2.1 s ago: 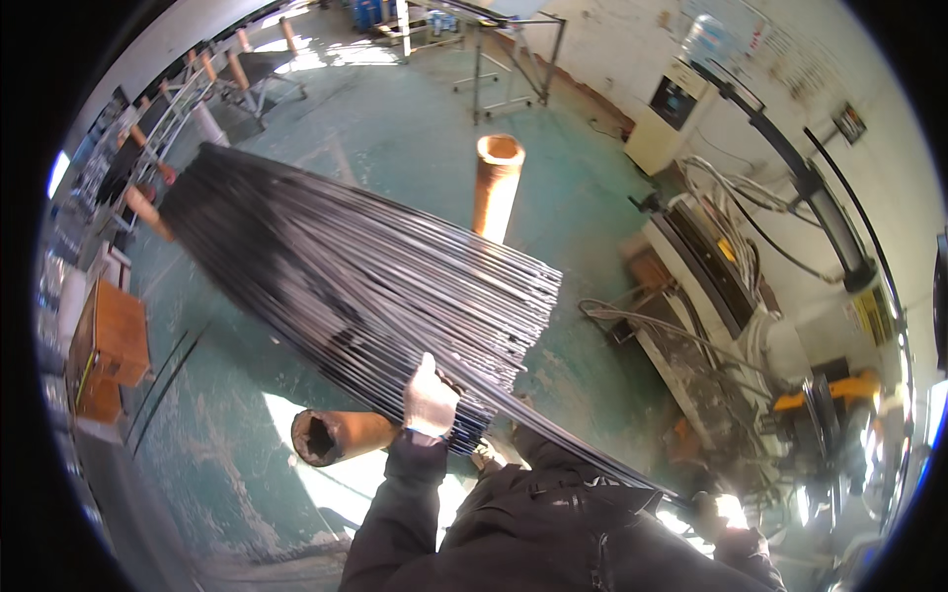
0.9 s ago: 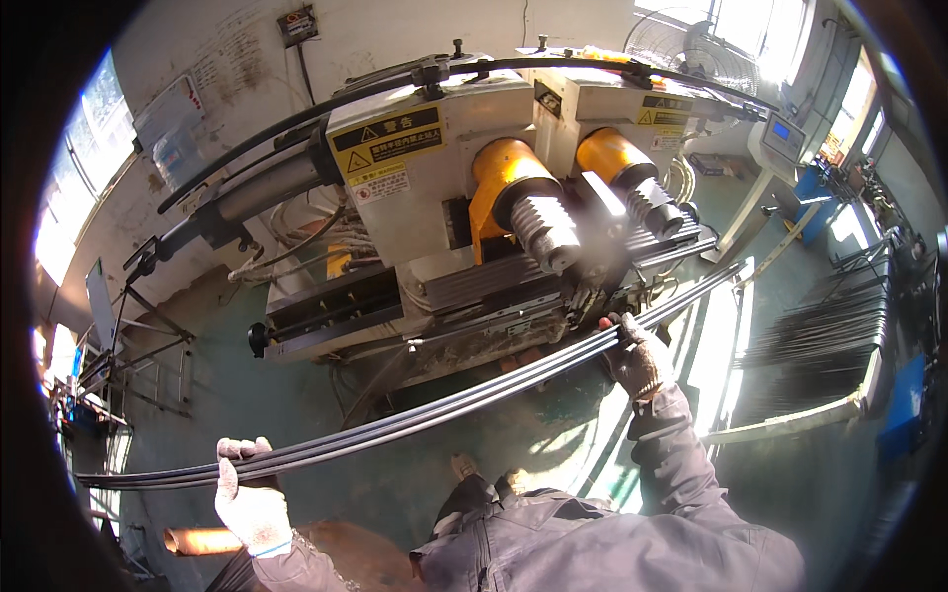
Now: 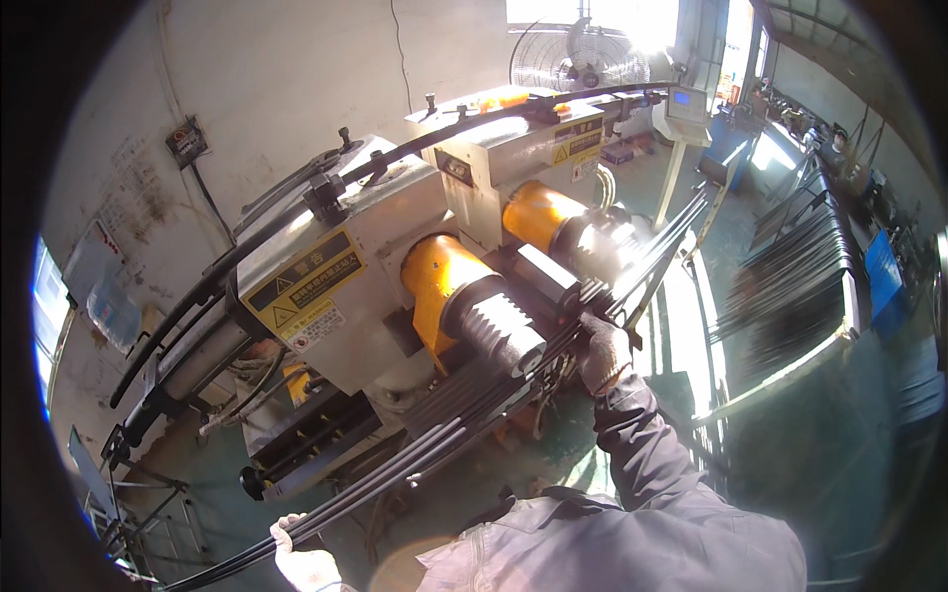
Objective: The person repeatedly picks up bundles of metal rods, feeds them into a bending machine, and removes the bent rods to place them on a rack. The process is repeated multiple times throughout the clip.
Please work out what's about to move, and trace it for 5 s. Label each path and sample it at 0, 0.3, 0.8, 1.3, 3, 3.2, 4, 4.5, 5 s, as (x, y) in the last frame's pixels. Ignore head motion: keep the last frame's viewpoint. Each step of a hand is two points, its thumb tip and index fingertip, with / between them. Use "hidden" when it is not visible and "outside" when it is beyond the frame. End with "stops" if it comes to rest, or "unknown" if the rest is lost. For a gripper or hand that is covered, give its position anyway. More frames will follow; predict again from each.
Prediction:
bundle of dark metal rods: (489, 403) (492, 402) (477, 396) (467, 398) (436, 408) (427, 417) (407, 430) (457, 398) (467, 383)
left hand: (272, 531)/(284, 518) (283, 521)/(295, 511) (296, 487)/(316, 488) (305, 482)/(318, 481) (280, 516)/(290, 503) (231, 545)/(235, 533) (210, 551)/(204, 540) (201, 560)/(204, 544) (288, 578)/(299, 563)
right hand: (585, 306)/(579, 301) (581, 302)/(579, 296) (561, 305)/(550, 309) (552, 311)/(545, 317) (584, 423)/(587, 431) (594, 464)/(596, 467) (602, 494)/(610, 488) (574, 485)/(576, 493) (576, 451)/(583, 463)

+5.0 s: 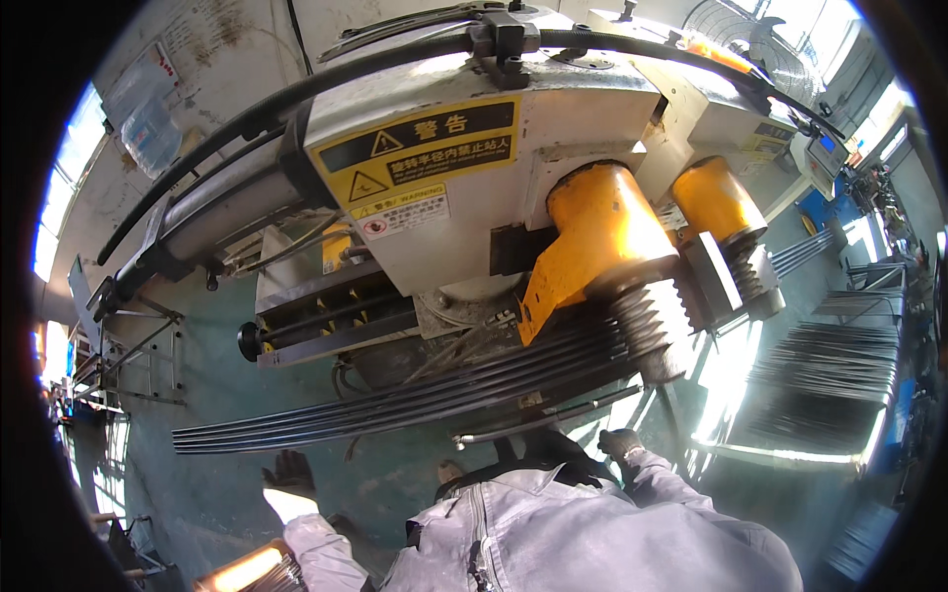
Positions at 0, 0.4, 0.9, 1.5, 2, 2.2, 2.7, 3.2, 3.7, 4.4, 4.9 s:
bundle of dark metal rods: (570, 360) (570, 360) (570, 360) (654, 315) (694, 335) (714, 339) (716, 350) (712, 351) (711, 346) stops
left hand: (260, 468)/(276, 452) (378, 447)/(389, 441) (348, 426)/(367, 430) (273, 410)/(295, 433) (116, 322)/(137, 282) (123, 206)/(139, 161) (756, 37)/(720, 41) (797, 61)/(752, 45) (764, 52)/(730, 19) (773, 41)/(738, 60) (761, 55)/outside
right hand: (601, 431)/(600, 444) (624, 393)/(625, 401) (638, 397)/(630, 399) (718, 298)/(693, 293) (699, 283)/(683, 277) (700, 276)/(689, 261) (685, 290)/(691, 259) (690, 280)/(688, 261) (691, 287)/(688, 261) (685, 282)/(682, 261) (664, 295)/(663, 275)

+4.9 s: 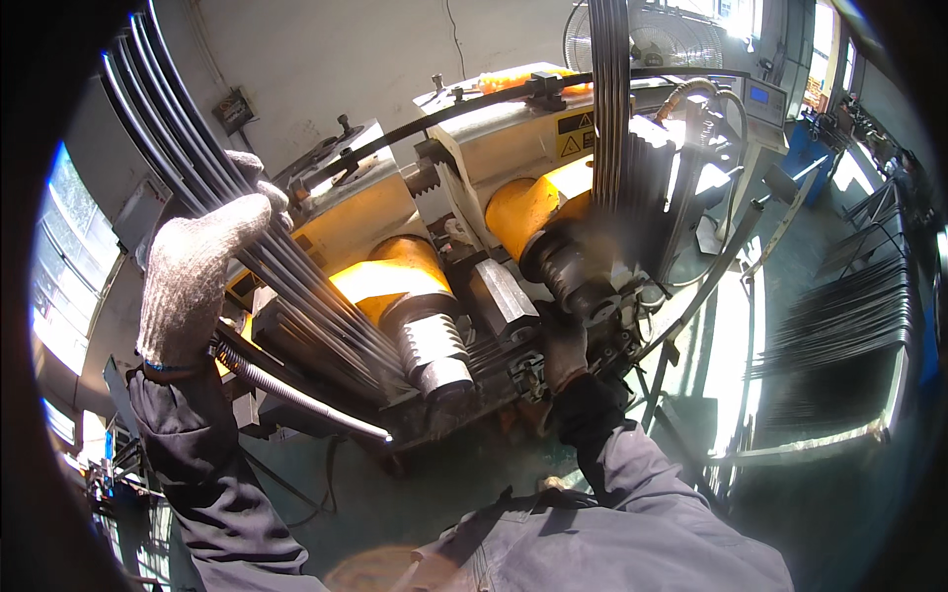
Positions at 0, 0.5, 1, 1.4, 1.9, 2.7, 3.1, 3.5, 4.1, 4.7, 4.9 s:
bundle of dark metal rods: (489, 360) (487, 359) (487, 358) (494, 399) outside hidden hidden hidden hidden hidden hidden
left hand: (249, 203)/(253, 175) (254, 230)/(255, 195) (250, 228)/(251, 197) (243, 360)/(239, 324) unknown
right hand: (535, 325)/(529, 306) (533, 332)/(528, 304) (538, 323)/(529, 303) (558, 338)/(548, 330) (527, 551)/(516, 535) unknown

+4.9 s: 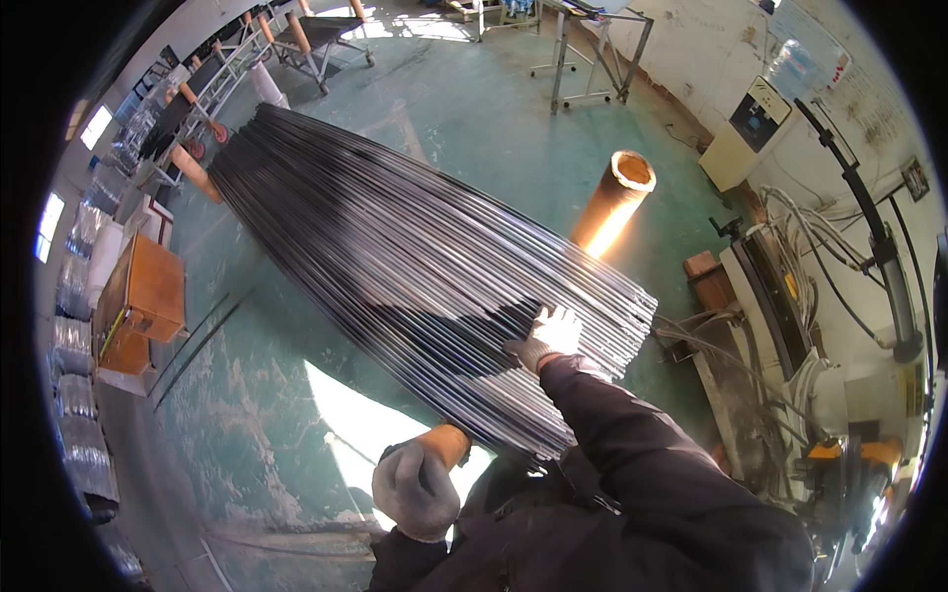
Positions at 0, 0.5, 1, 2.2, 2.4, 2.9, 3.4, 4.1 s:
bundle of dark metal rods: hidden (414, 264) (424, 281) (789, 493) (810, 491) (850, 483) (839, 474) (842, 468)
left hand: (417, 459)/(413, 451) (418, 462)/(417, 454) (520, 450)/(517, 435) (805, 342)/(804, 341) (847, 383)/(846, 376) (855, 337)/(850, 342) (837, 366)/(820, 370) (835, 361)/(828, 376)
right hand: (510, 344)/(548, 311) (510, 356)/(521, 347) (519, 335)/(533, 346) (781, 559)/(787, 561) (787, 544)/(789, 534) (841, 539)/(842, 534) (835, 520)/(838, 517) (849, 527)/(845, 519)

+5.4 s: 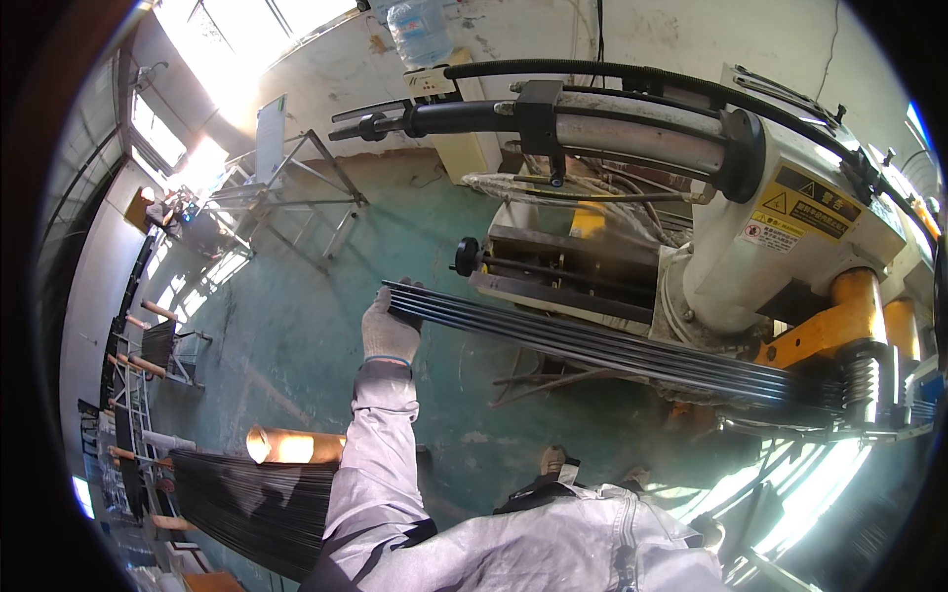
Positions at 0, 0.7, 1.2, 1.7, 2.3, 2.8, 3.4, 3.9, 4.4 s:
bundle of dark metal rods: (711, 370) (734, 377) (787, 397) (787, 397) (787, 397) (824, 376) (854, 398) (858, 394) (813, 363)
left hand: (384, 289)/(400, 282) (372, 292)/(393, 286) (435, 366)/(455, 361) (608, 419)/(614, 416) (641, 393)/(649, 394) (600, 315)/(575, 356) (875, 196)/(848, 171) unknown
right hand: (708, 511)/(701, 520) (691, 504)/(687, 509) (718, 483)/(712, 492) (747, 476)/(743, 483) (794, 475)/(791, 472) (870, 402)/(856, 387) (865, 377)/(859, 365) (867, 375)/(865, 364) (867, 365)/(865, 354)

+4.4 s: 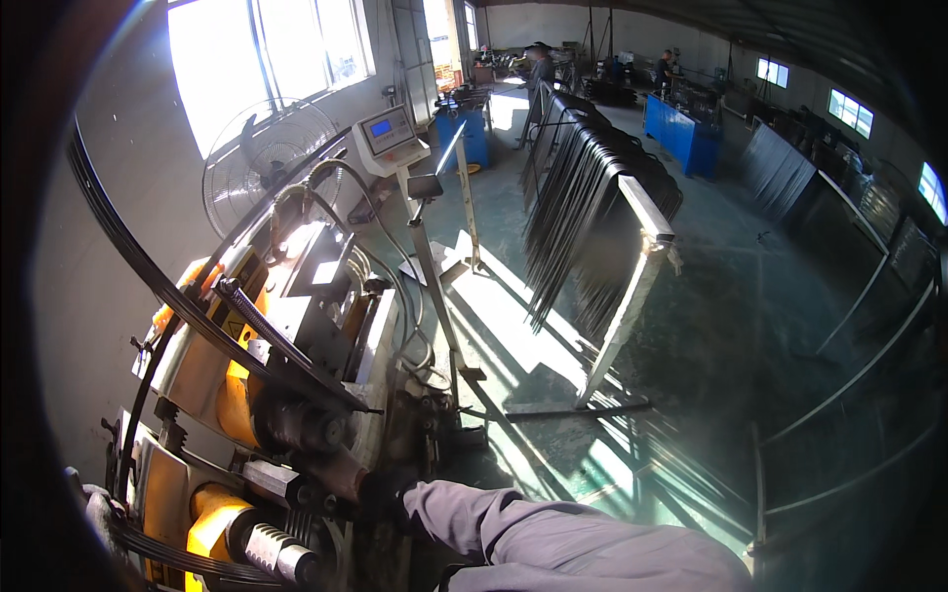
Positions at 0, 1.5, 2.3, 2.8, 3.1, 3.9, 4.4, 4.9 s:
bundle of dark metal rods: (304, 530) (317, 528) (315, 530) (342, 512) (374, 529) outside hidden hidden
right hand: (294, 458)/(292, 445) (325, 477)/(315, 463) (323, 466)/(308, 458) (336, 473)/(334, 473) (366, 465)/(358, 449) outside unknown

